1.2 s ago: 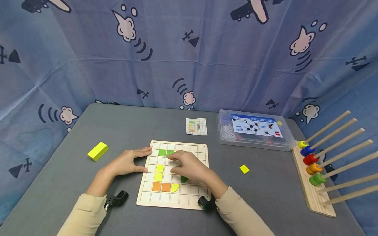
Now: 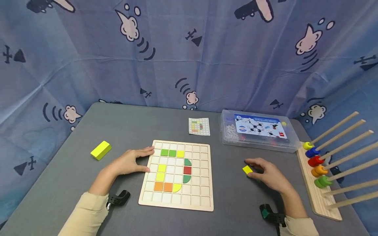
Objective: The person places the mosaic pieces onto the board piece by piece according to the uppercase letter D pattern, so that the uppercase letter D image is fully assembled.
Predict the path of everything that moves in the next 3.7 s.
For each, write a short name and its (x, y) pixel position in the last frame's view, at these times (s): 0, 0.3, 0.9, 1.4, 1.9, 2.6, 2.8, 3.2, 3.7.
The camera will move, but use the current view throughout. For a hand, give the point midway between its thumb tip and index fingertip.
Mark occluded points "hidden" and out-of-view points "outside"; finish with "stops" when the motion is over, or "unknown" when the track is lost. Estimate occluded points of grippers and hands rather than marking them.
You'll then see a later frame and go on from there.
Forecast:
small yellow square mosaic tile: (247, 170) (248, 170) (241, 166) (219, 165) (189, 161) (166, 159) (164, 159) (163, 159) hidden
right hand: (252, 166) (252, 168) (247, 166) (226, 166) (196, 162) (173, 160) (172, 160) (170, 161) unknown

